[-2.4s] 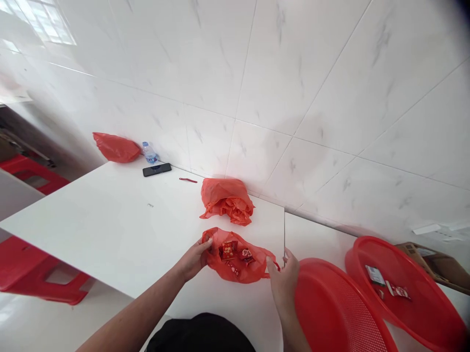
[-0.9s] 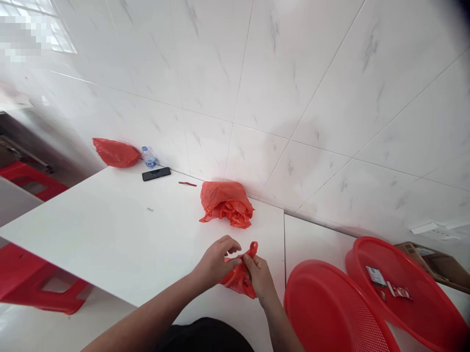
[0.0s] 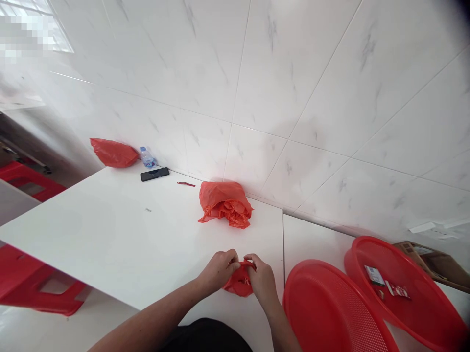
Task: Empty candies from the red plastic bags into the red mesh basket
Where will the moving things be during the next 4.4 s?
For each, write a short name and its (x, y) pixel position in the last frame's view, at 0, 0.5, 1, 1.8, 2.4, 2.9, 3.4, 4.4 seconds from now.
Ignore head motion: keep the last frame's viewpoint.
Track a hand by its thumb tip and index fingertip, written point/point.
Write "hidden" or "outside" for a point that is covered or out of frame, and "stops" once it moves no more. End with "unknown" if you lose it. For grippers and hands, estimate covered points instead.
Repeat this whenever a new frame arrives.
red plastic bag: (239, 280) (235, 276) (235, 280) (220, 287) (148, 216) (136, 219) stops
left hand: (234, 264)/(235, 268) (214, 269)/(215, 273) (206, 273)/(206, 278) (213, 278)/(217, 281) (156, 225)/(151, 214) (234, 248)/(243, 236) (228, 252)/(234, 237) (220, 245)/(224, 227)
right hand: (250, 267)/(243, 260) (263, 265)/(259, 262) (265, 271)/(263, 268) (232, 294)/(232, 281) (241, 292)/(240, 292) (241, 294)/(241, 293) unknown

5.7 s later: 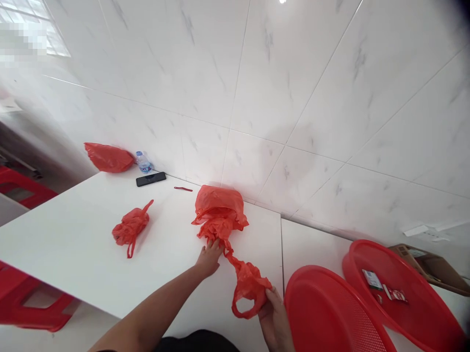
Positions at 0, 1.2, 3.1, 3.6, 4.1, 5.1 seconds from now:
red plastic bag: (248, 286) (290, 295) (254, 301) (269, 314) (280, 347) (269, 327)
handful of candy packets: (373, 282) (373, 282) (373, 282) (373, 282) (308, 323) (306, 313)
left hand: (217, 267)/(227, 248) (226, 257)/(226, 246) (241, 274)/(237, 289) (248, 270)/(258, 278) (246, 282)/(255, 287) (244, 276)/(249, 273)
right hand: (267, 287)/(265, 285) (319, 301)/(312, 296) (312, 304)/(307, 299) (312, 325)/(309, 314) (308, 331)/(315, 328) (301, 309)/(297, 288)

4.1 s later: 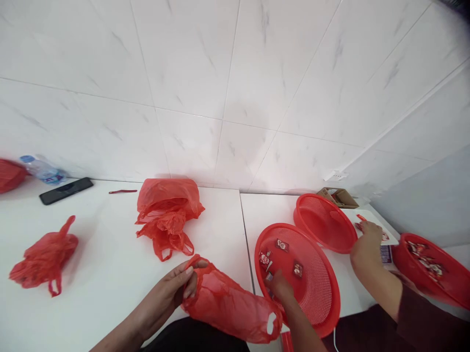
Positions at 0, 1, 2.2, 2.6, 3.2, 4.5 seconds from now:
red plastic bag: (229, 304) (223, 292) (224, 277) (222, 276) (211, 280) (201, 281)
handful of candy packets: (267, 270) (257, 264) (209, 278) (209, 278) (209, 278) (203, 280)
left hand: (193, 265)/(206, 265) (194, 260)/(203, 254) (204, 262)/(209, 255) (202, 262)/(208, 254) (197, 261)/(205, 253) (170, 291)/(162, 299)
right hand: (267, 276)/(272, 271) (252, 264)/(250, 249) unknown

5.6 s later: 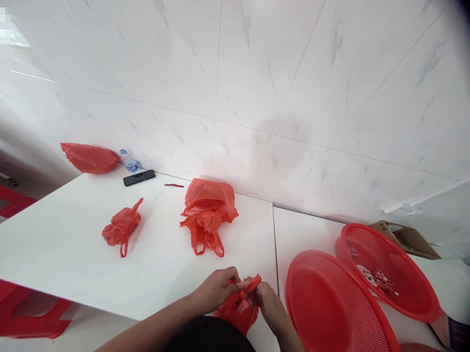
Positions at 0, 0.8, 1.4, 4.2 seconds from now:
red plastic bag: (238, 308) (236, 308) (231, 298) (133, 234)
left hand: (241, 283)/(237, 290) (231, 287)/(232, 287) (198, 290)/(200, 292) (206, 227)/(207, 213)
right hand: (258, 278)/(244, 296) (245, 284)/(237, 278) (261, 284)/(257, 278) (240, 294)/(240, 299)

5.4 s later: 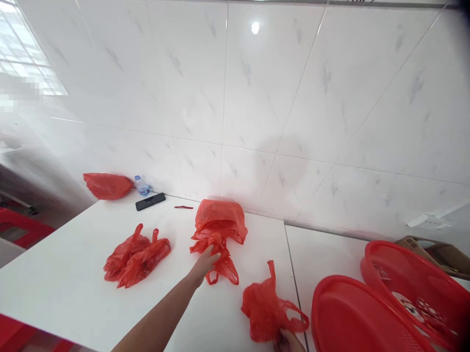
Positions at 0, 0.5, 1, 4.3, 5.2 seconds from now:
red plastic bag: (267, 309) (268, 313) (269, 317) (256, 314) (263, 309)
left hand: (220, 252)/(218, 243) (233, 239)/(233, 232) (255, 294)/(251, 278) (228, 309)/(221, 323) (244, 280)/(246, 271)

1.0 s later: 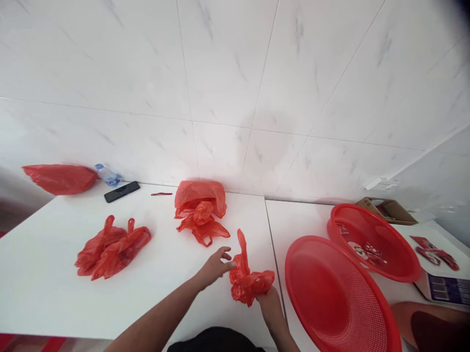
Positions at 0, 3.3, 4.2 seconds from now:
red plastic bag: (248, 280) (235, 280) (239, 275)
left hand: (234, 264)/(232, 251) (206, 281)/(201, 293) (221, 254)/(225, 245)
right hand: (253, 289)/(252, 288) (242, 284)/(247, 282) unknown

